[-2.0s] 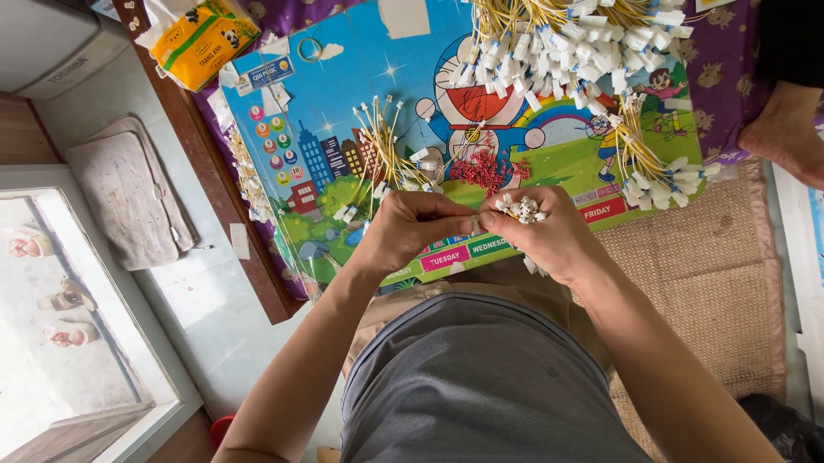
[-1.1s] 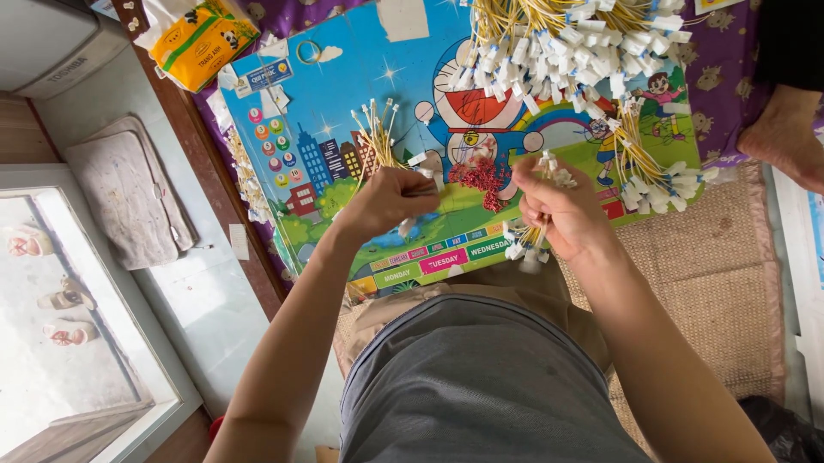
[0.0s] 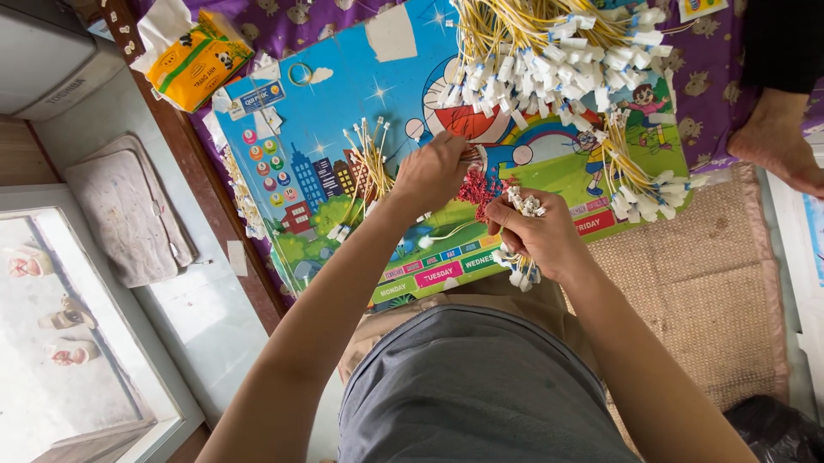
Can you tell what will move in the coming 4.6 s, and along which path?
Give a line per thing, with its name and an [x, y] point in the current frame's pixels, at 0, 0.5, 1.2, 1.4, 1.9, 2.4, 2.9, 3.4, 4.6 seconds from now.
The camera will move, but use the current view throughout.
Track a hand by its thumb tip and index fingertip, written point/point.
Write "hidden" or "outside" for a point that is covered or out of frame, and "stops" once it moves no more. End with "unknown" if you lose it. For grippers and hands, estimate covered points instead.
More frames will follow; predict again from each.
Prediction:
bundle of yellow wires with white connectors: [521, 239] [505, 245] [506, 258] [510, 260] [507, 253] [508, 246] [491, 234] [508, 258] [490, 244]
white connector with multicoloured wires: [470, 154] [463, 209] [456, 242] [455, 235] [456, 236] [344, 174] [419, 240] [449, 170] [445, 184]
single yellow wire with white ends: [452, 233] hidden hidden hidden hidden [359, 221] hidden hidden hidden
single yellow wire with white ends: hidden hidden hidden hidden hidden [528, 277] [483, 268] [441, 260] hidden
left hand: [467, 158]/[464, 161] [466, 211]/[471, 200] [460, 232]/[469, 221] [477, 257]/[477, 217] [460, 238]/[463, 225] [359, 177]/[353, 179] [412, 239]/[417, 234] [440, 182]/[438, 176] [454, 195]/[458, 198]
right hand: [488, 208]/[490, 216] [480, 211]/[477, 208] [479, 223]/[476, 227] [483, 222]/[477, 224] [474, 226]/[472, 228] [491, 195]/[493, 209] [452, 206]/[448, 198] [468, 240]/[467, 235] [467, 201]/[463, 201]

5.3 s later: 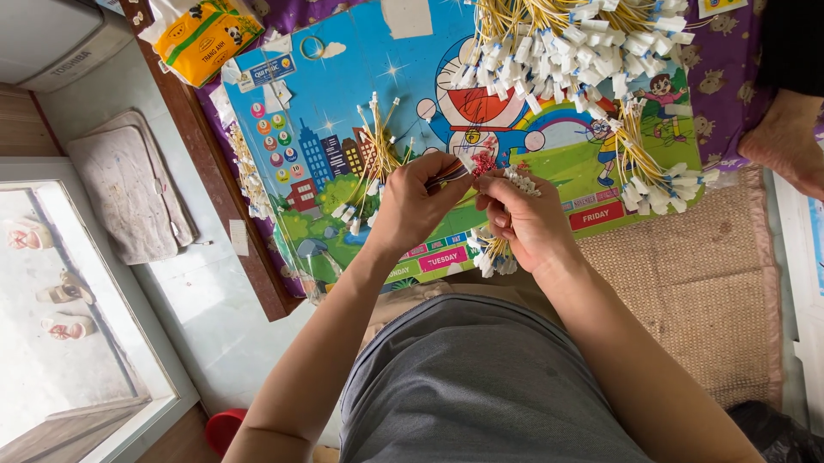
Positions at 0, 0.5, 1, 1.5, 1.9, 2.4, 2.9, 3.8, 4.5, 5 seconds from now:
bundle of yellow wires with white connectors: [503, 225] [515, 240] [516, 236] [516, 223] [507, 232] [523, 236] [520, 239] [528, 232] [511, 237] [510, 244]
white connector with multicoloured wires: [455, 168] [464, 163] [476, 107] [483, 140] [480, 174] [471, 198] [464, 209] [388, 186] [443, 223] hidden
single yellow wire with white ends: hidden [463, 225] [463, 203] [461, 196] hidden hidden hidden hidden hidden hidden
single yellow wire with white ends: hidden hidden hidden hidden hidden hidden hidden [472, 235] [432, 249] hidden
left hand: [465, 179]/[464, 178] [457, 172]/[458, 165] [475, 116]/[474, 108] [494, 152]/[490, 158] [487, 182]/[485, 169] [476, 205]/[483, 192] [474, 208]/[485, 192] [416, 191]/[398, 178] [450, 233]/[448, 231] [430, 140]/[436, 148]
right hand: [479, 183]/[477, 183] [493, 199]/[486, 201] [494, 196]/[488, 196] [501, 173]/[495, 174] [494, 185]/[490, 187] [500, 201]/[500, 186] [488, 205]/[482, 207] [512, 193]/[508, 202] [475, 209]/[472, 207] [471, 222]/[470, 217]

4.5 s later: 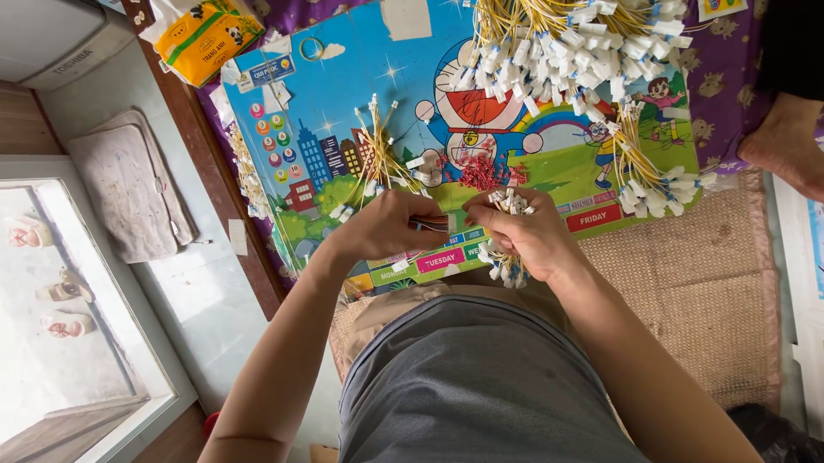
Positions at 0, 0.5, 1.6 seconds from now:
white connector with multicoloured wires: [440, 224] hidden [462, 205]
left hand: [447, 234]/[445, 232] [428, 141]/[435, 149] [465, 219]/[470, 206]

